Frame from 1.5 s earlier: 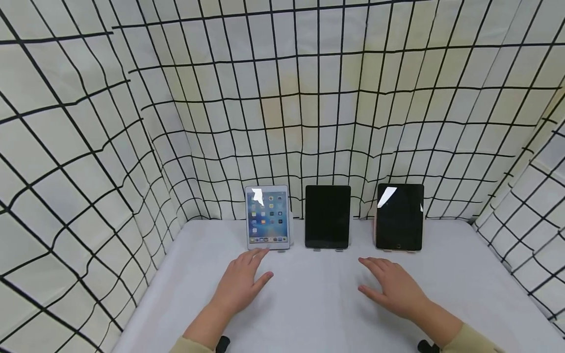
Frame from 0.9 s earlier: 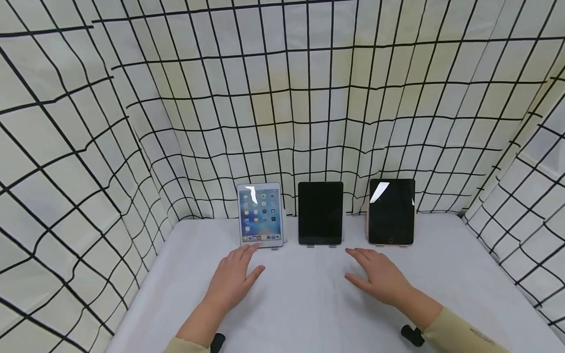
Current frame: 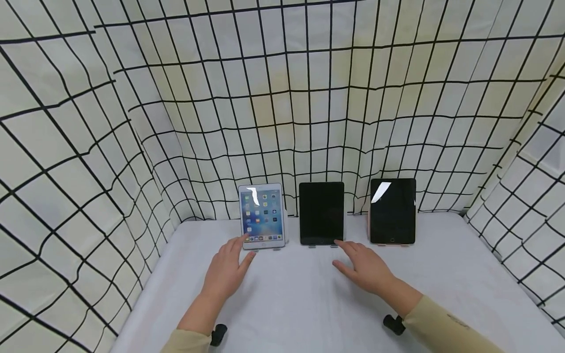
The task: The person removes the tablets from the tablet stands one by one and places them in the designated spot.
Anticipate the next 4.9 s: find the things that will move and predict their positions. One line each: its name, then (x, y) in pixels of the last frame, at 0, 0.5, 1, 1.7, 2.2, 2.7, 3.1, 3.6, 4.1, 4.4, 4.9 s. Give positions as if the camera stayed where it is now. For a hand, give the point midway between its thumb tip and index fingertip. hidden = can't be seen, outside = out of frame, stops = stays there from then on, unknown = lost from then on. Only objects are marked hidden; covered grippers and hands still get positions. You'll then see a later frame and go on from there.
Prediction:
left hand: (241, 242) (236, 237) (232, 234) (229, 229) (226, 224) (230, 220) (231, 218) (233, 216) (233, 216) (233, 217) (229, 219)
right hand: (322, 251) (315, 247) (309, 241) (297, 234) (287, 228) (279, 224) (273, 223) (271, 217) stops

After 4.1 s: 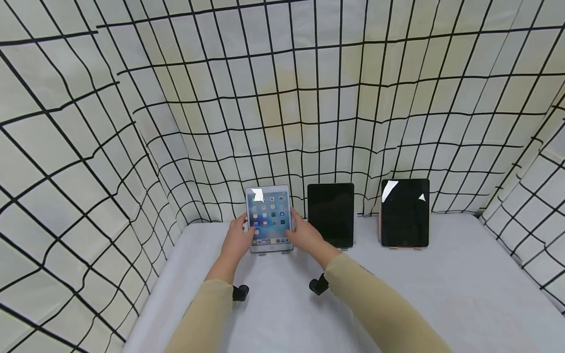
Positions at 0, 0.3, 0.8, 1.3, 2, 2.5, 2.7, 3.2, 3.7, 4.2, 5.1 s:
white tablet with lit screen: (269, 219) (269, 219) (268, 220) (268, 220) (268, 220) (267, 221) (268, 222) (269, 226) (272, 232) (272, 237) (270, 257)
left hand: (240, 218) (239, 219) (236, 221) (236, 221) (235, 217) (234, 218) (234, 218) (235, 222) (238, 228) (237, 233) (235, 251)
right hand: (278, 218) (277, 218) (279, 218) (279, 216) (280, 213) (279, 213) (280, 214) (283, 218) (286, 222) (285, 227) (283, 246)

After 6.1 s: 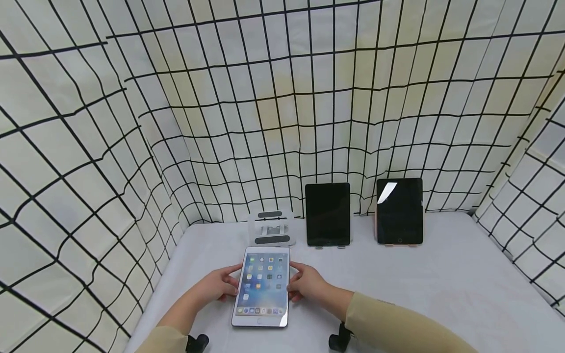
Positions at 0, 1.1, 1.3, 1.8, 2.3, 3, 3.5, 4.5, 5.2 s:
left hand: (230, 277) (233, 285) (233, 285) (234, 285) (233, 283) (244, 272) (262, 266) (280, 251) (286, 236)
right hand: (277, 274) (278, 279) (279, 279) (279, 281) (281, 281) (288, 275) (306, 269) (356, 246) (350, 236)

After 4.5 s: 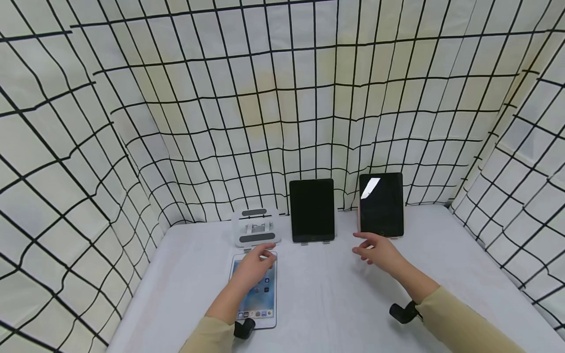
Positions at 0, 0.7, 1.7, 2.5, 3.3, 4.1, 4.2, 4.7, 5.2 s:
left hand: (265, 249) (271, 234) (280, 214) (282, 210) (280, 213) (280, 211) (280, 211) (279, 210) (277, 215)
right hand: (340, 242) (334, 232) (324, 208) (321, 206) (322, 210) stops

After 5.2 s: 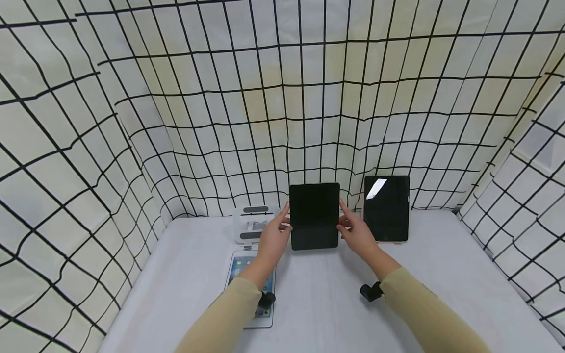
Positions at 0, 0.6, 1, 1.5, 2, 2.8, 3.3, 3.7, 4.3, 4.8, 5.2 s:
black tablet: (314, 216) (318, 233) (317, 248) (319, 267) (323, 281) (324, 284) stops
left hand: (279, 213) (282, 228) (282, 242) (283, 260) (286, 274) (288, 278) (289, 278) (289, 278) (289, 279) (290, 278) (292, 272)
right hand: (327, 212) (330, 227) (330, 241) (331, 258) (334, 272) (335, 275) stops

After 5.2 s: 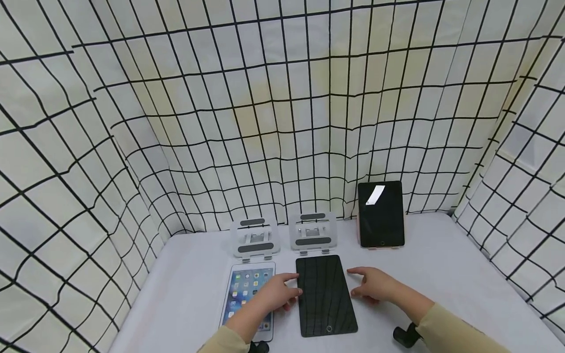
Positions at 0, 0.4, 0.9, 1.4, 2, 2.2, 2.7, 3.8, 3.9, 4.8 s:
left hand: (290, 282) (294, 274) (302, 267) (315, 255) (332, 243) (335, 239) (347, 229) (352, 215) stops
right hand: (337, 283) (344, 277) (352, 268) (363, 252) (378, 231) (382, 225) (388, 219) (388, 210) stops

